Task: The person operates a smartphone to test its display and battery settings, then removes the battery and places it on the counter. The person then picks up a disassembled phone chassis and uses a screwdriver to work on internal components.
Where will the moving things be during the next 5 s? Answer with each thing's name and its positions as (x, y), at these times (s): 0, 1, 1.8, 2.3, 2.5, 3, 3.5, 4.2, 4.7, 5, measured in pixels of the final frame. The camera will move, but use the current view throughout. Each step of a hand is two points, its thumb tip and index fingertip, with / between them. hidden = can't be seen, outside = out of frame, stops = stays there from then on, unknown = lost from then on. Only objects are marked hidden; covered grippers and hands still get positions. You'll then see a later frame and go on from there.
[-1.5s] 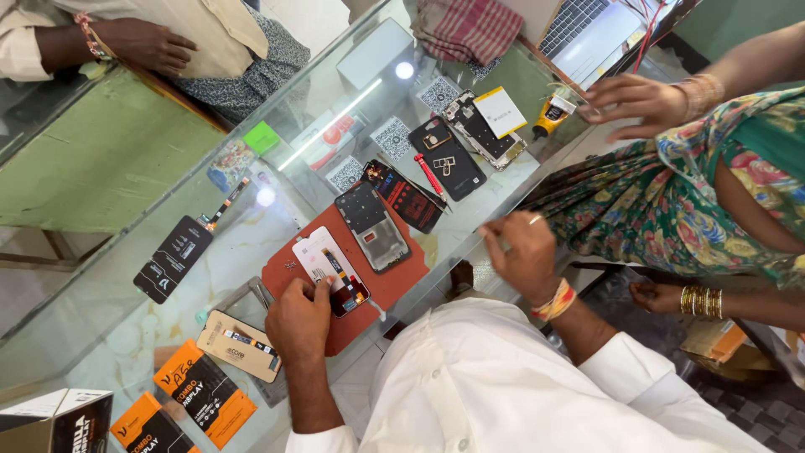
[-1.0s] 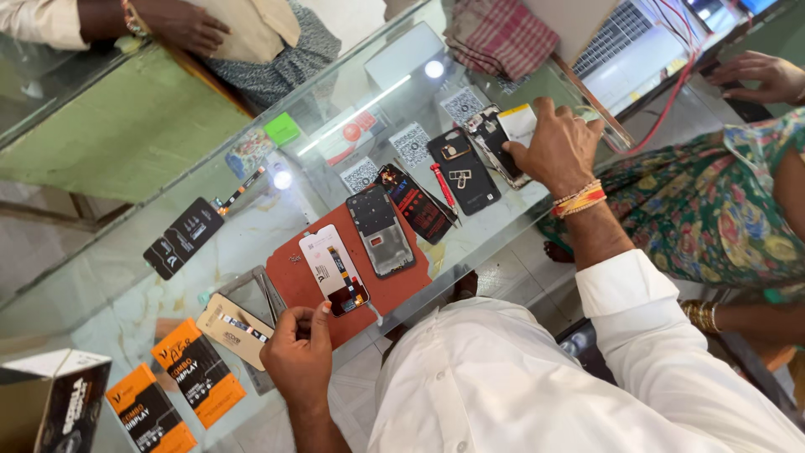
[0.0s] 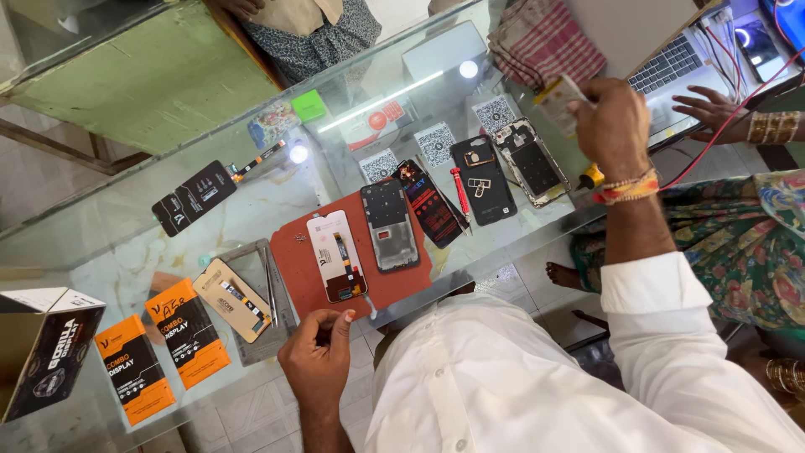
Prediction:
white and yellow phone battery: (561, 102) (561, 123) (569, 120) stops
silver and black phone chassis: (531, 162) (531, 162) (372, 258) (385, 304) (382, 310) (385, 314) (388, 312) (404, 301) (442, 274) (423, 278)
left hand: (348, 311)/(339, 317) (348, 326)/(340, 331) (327, 254)/(331, 238) (326, 283)/(331, 273) (326, 289)/(333, 283) (324, 292)/(328, 283) (331, 289)/(341, 284) (352, 273)/(360, 269) (379, 246)/(395, 241) (375, 246)/(377, 239)
right hand: (569, 104)/(574, 95) (513, 181)/(549, 134) (364, 295)/(367, 232) (358, 281)/(353, 263) (350, 289)/(346, 271) (351, 291)/(352, 277) (348, 293)/(348, 280) (363, 280)/(361, 267) (405, 248)/(405, 237) (386, 250)/(388, 239)

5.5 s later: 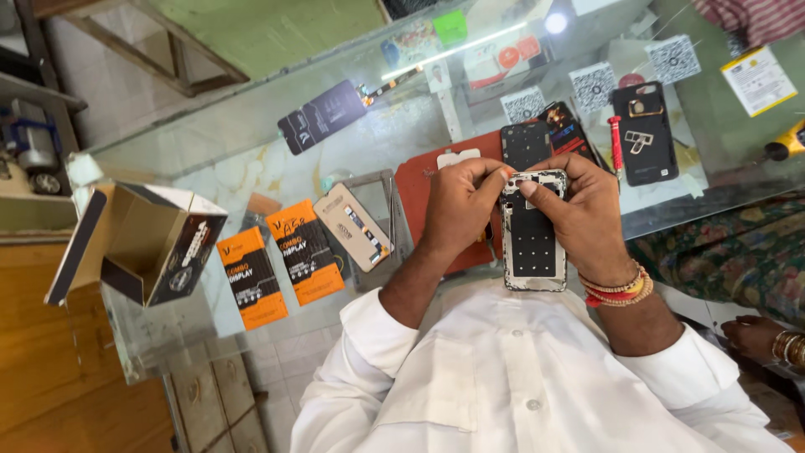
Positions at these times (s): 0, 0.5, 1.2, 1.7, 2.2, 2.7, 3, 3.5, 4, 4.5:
silver and black phone chassis: (535, 232) (533, 200) (524, 205) (524, 219) (520, 227) (523, 224) (523, 223) (523, 224) (524, 225) (528, 231)
left hand: (505, 171)/(510, 175) (496, 142)/(504, 144) (503, 178)/(513, 170) (506, 180)/(515, 179) (501, 183)/(517, 177) (499, 183)/(514, 178) (502, 185)/(520, 179) (504, 188)/(520, 181) (504, 192)/(521, 184) (499, 183)/(508, 184)
right hand: (522, 186)/(525, 177) (525, 152)/(529, 141) (532, 164)/(535, 144) (530, 183)/(535, 166) (525, 187)/(529, 172) (524, 186)/(531, 170) (528, 185)/(536, 171) (527, 185)/(535, 172) (527, 187)/(536, 171) (522, 188)/(524, 161)

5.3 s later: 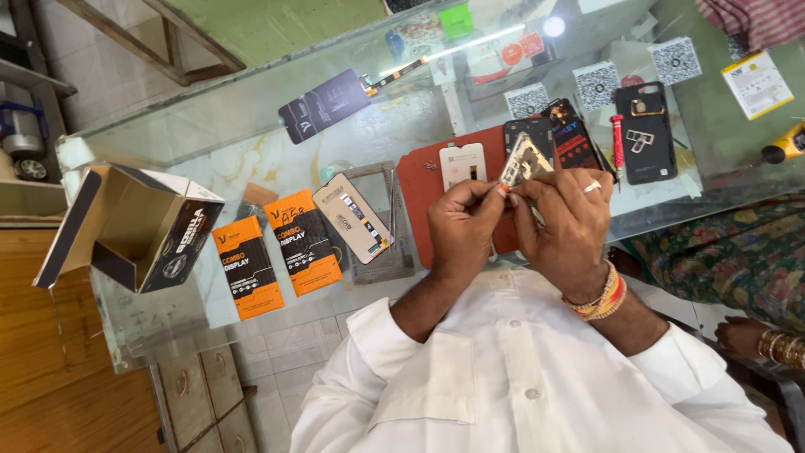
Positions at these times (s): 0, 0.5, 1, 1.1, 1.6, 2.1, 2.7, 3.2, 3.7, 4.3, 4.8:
silver and black phone chassis: (526, 174) (529, 174) (534, 179) (531, 175) (534, 185) (524, 192) (492, 173) (502, 199) (437, 227) (334, 243) (399, 240)
white-backed display panel: (463, 167) (463, 167) (463, 167) (463, 167) (463, 167) (463, 167) (463, 167) (463, 167) (463, 167) (444, 177) (449, 182)
grey and black phone frame: (530, 131) (530, 131) (530, 131) (530, 131) (530, 131) (530, 131) (530, 131) (530, 131) (530, 131) (530, 131) (500, 153)
left hand: (499, 188)/(507, 190) (506, 187)/(509, 192) (472, 177)/(479, 179) (461, 176)/(468, 179) (470, 186)/(476, 189) (476, 198)/(481, 198) (424, 178)/(429, 180) (437, 223)/(435, 237) (386, 260)/(379, 275) (299, 285)/(300, 301) (361, 266)/(358, 273)
right hand: (516, 194)/(523, 191) (522, 194)/(532, 192) (606, 199)/(606, 223) (608, 199)/(618, 222) (569, 221)/(581, 220) (521, 224)/(529, 220) (575, 230)/(600, 245) (537, 228)/(541, 204) (497, 232)/(502, 209) (454, 223)/(481, 158) (471, 219)/(495, 158)

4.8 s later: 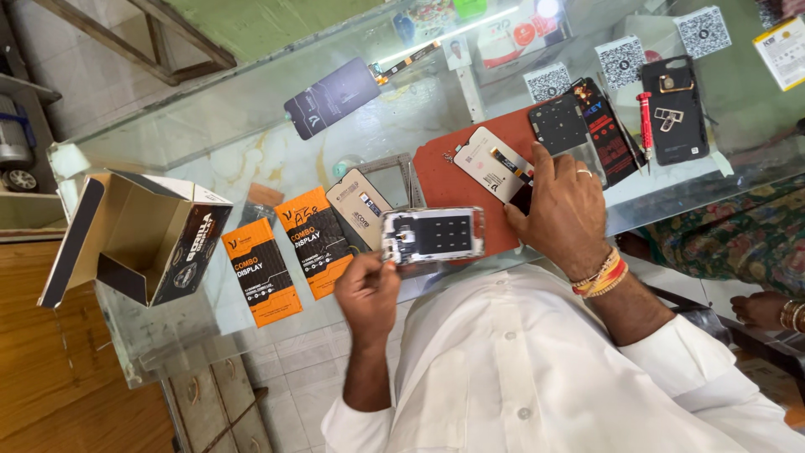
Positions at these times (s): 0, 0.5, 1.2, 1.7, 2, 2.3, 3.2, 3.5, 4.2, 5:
silver and black phone chassis: (433, 235) (466, 235) (492, 216) (501, 208) (511, 204) (512, 205) (512, 205) (512, 205) (515, 206) (556, 194)
white-backed display panel: (498, 170) (511, 161) (582, 136) (575, 127) (566, 78) (553, 41) (585, 31) (601, 39) (620, 41) (620, 41)
grey and black phone frame: (562, 136) (584, 120) (624, 136) hidden hidden hidden hidden hidden hidden hidden
slim metal tweezers: (409, 186) (409, 186) (409, 186) (409, 186) (409, 186) (409, 186) (427, 180) (452, 192) (653, 181) (635, 186)
left hand: (392, 265)/(390, 272) (421, 256)/(421, 265) (451, 238)/(450, 251) (463, 227)/(452, 223) (469, 224)/(455, 202) (450, 218)/(435, 210) (427, 193)/(418, 195) (452, 197)/(446, 197) (511, 242)/(506, 188) (538, 204)/(579, 162)
right hand: (508, 209)/(535, 143) (518, 206)/(551, 158) (571, 178)/(620, 140) (561, 167)/(607, 135) (560, 117)/(599, 91) (562, 80)/(588, 51) (599, 62)/outside (636, 52)/outside (615, 186)/(617, 180) (566, 230)/(597, 186)

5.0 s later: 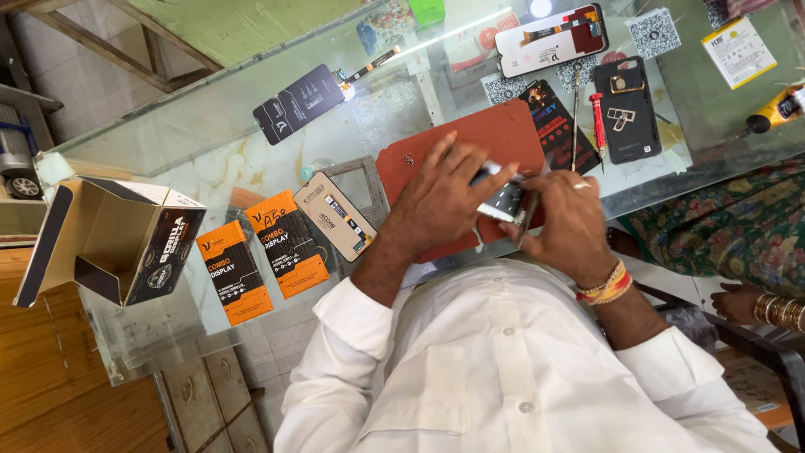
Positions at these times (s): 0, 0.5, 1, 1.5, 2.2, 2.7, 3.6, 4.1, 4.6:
silver and black phone chassis: (494, 193) (498, 172) stops
slim metal tweezers: (560, 184) (581, 216) (583, 229) (582, 221) (580, 218) (578, 202) stops
left hand: (476, 202)/(505, 161) (501, 211)/(502, 152) (516, 214)/(518, 174) (521, 229)/(524, 195) (517, 228)/(528, 201) stops
right hand: (502, 227)/(527, 184) (560, 194)/(560, 174) (551, 214)/(554, 202) (548, 210)/(550, 201) (550, 208)/(549, 201) (545, 192)/(545, 184) stops

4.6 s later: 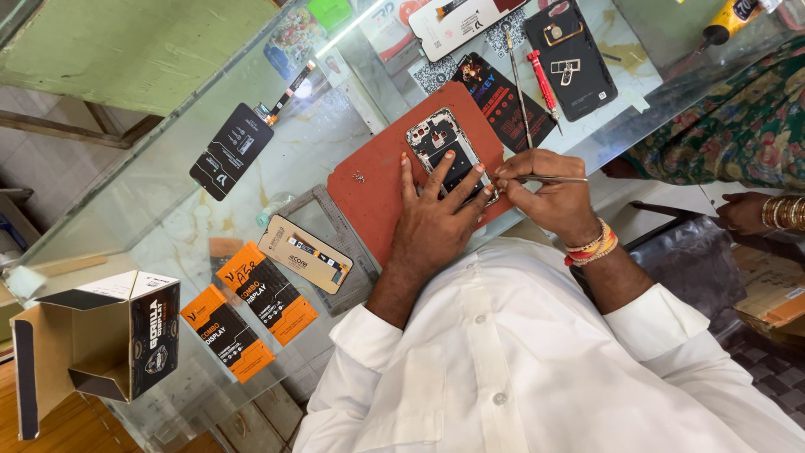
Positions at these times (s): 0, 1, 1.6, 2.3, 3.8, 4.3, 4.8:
slim metal tweezers: (541, 179) (544, 177) (537, 167) (523, 157) (516, 141) stops
right hand: (510, 180)/(505, 174) (509, 184)/(505, 176) (502, 169)/(498, 161) (489, 155)/(487, 148) (481, 138)/(479, 133) stops

